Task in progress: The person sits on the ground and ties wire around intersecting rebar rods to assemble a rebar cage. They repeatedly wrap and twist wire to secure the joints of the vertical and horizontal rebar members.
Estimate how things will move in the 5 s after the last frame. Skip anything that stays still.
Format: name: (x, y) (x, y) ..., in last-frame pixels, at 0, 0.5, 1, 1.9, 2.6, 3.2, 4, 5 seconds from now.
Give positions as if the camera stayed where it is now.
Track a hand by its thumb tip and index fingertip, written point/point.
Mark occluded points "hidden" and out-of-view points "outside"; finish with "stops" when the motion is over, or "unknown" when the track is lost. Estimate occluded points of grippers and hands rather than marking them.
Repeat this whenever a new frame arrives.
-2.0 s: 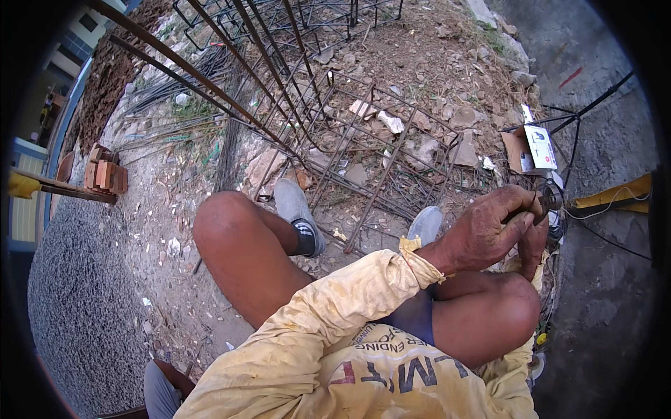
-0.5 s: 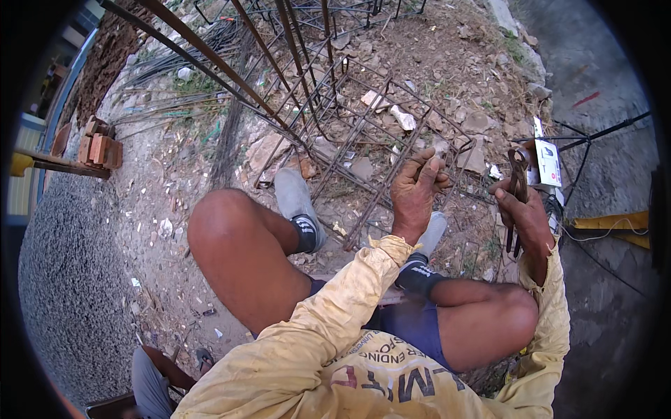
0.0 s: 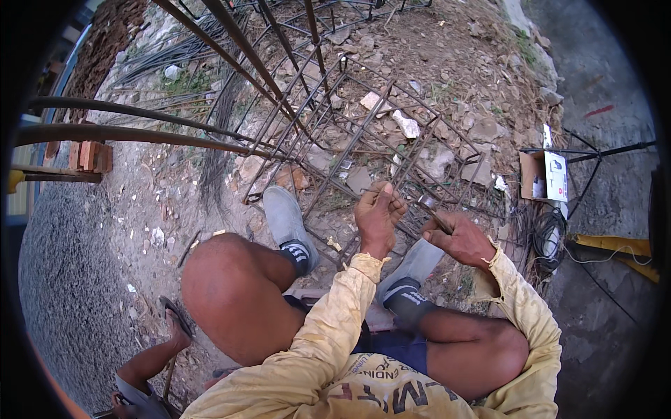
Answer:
rusty rebar cage with long upright rods: (344, 147) (344, 147) (344, 147) (347, 162) (350, 151) (369, 132) (401, 121) (403, 141)
metal wire-cutting pincers: (434, 214) (480, 202) (534, 235) (542, 345) (479, 169) (478, 184) hidden hidden
left hand: (387, 186)/(388, 183) (437, 205)/(432, 196) (473, 275)/(468, 255) (318, 192)/(283, 166) (158, 47)/(112, 60) unknown
right hand: (432, 235)/(434, 232) (472, 219)/(476, 222) (517, 247)/(516, 247) (565, 328)/(557, 335) (481, 172)/(480, 178) (481, 179)/(475, 184) (361, 231)/(355, 231) (450, 228)/(439, 225)

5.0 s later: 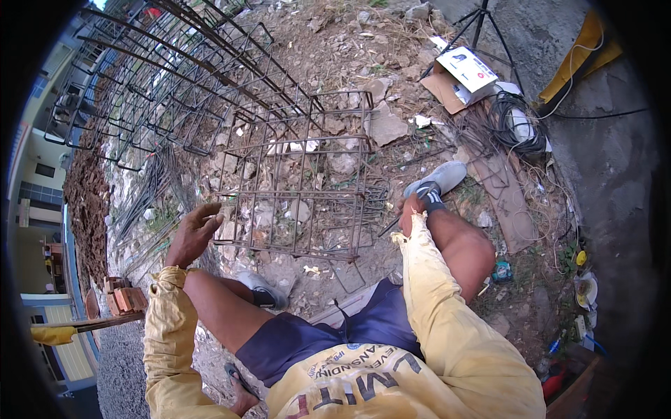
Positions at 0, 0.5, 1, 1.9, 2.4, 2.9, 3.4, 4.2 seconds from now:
rusty rebar cage with long upright rods: (291, 162) (291, 162) (291, 162) (291, 162) (291, 162) (301, 151) (298, 153) (299, 158)
left hand: (221, 217)/(219, 208) (173, 194)/(169, 181) (273, 215)/(272, 210) (195, 182)/(198, 170) (347, 240)/(333, 230) (353, 248)/(344, 251) (344, 253)/(338, 253) (347, 253)/(339, 254)
right hand: (410, 192)/(399, 196) (383, 212)/(388, 210) (396, 186)/(396, 191) (408, 185)/(409, 186) (378, 183)/(379, 184) (375, 189)/(377, 190) (363, 198)/(364, 199) (394, 185)/(396, 187)

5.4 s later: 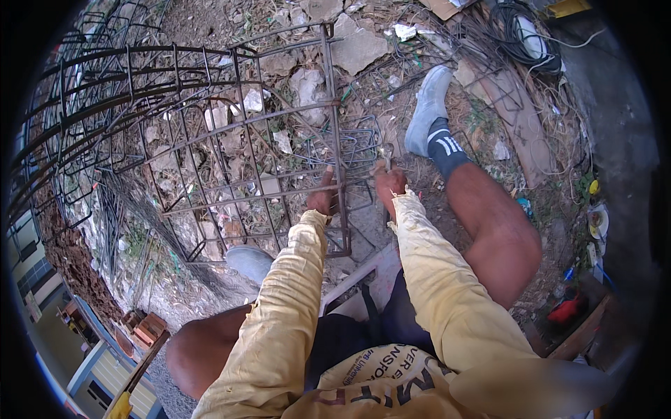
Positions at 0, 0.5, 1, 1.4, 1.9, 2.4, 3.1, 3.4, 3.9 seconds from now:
metal wire-cutting pincers: (387, 161) (387, 165) (393, 175) (385, 163) (382, 161) (380, 163) (374, 160) stops
left hand: (338, 178)/(334, 174) (341, 161)/(332, 180) (342, 158)/(336, 183) (337, 153)/(343, 174) (346, 158)/(340, 180) (321, 165)/(312, 158) (319, 164)/(316, 163) (302, 162)/(302, 163) (318, 164)/(312, 160)
right hand: (380, 168)/(380, 163) (379, 172)/(383, 169) (388, 181)/(390, 175) (387, 169)/(383, 167) (378, 165)/(379, 159) (377, 167)/(377, 162) (368, 164)/(370, 156) (368, 168)/(367, 166) (369, 169)/(372, 164)

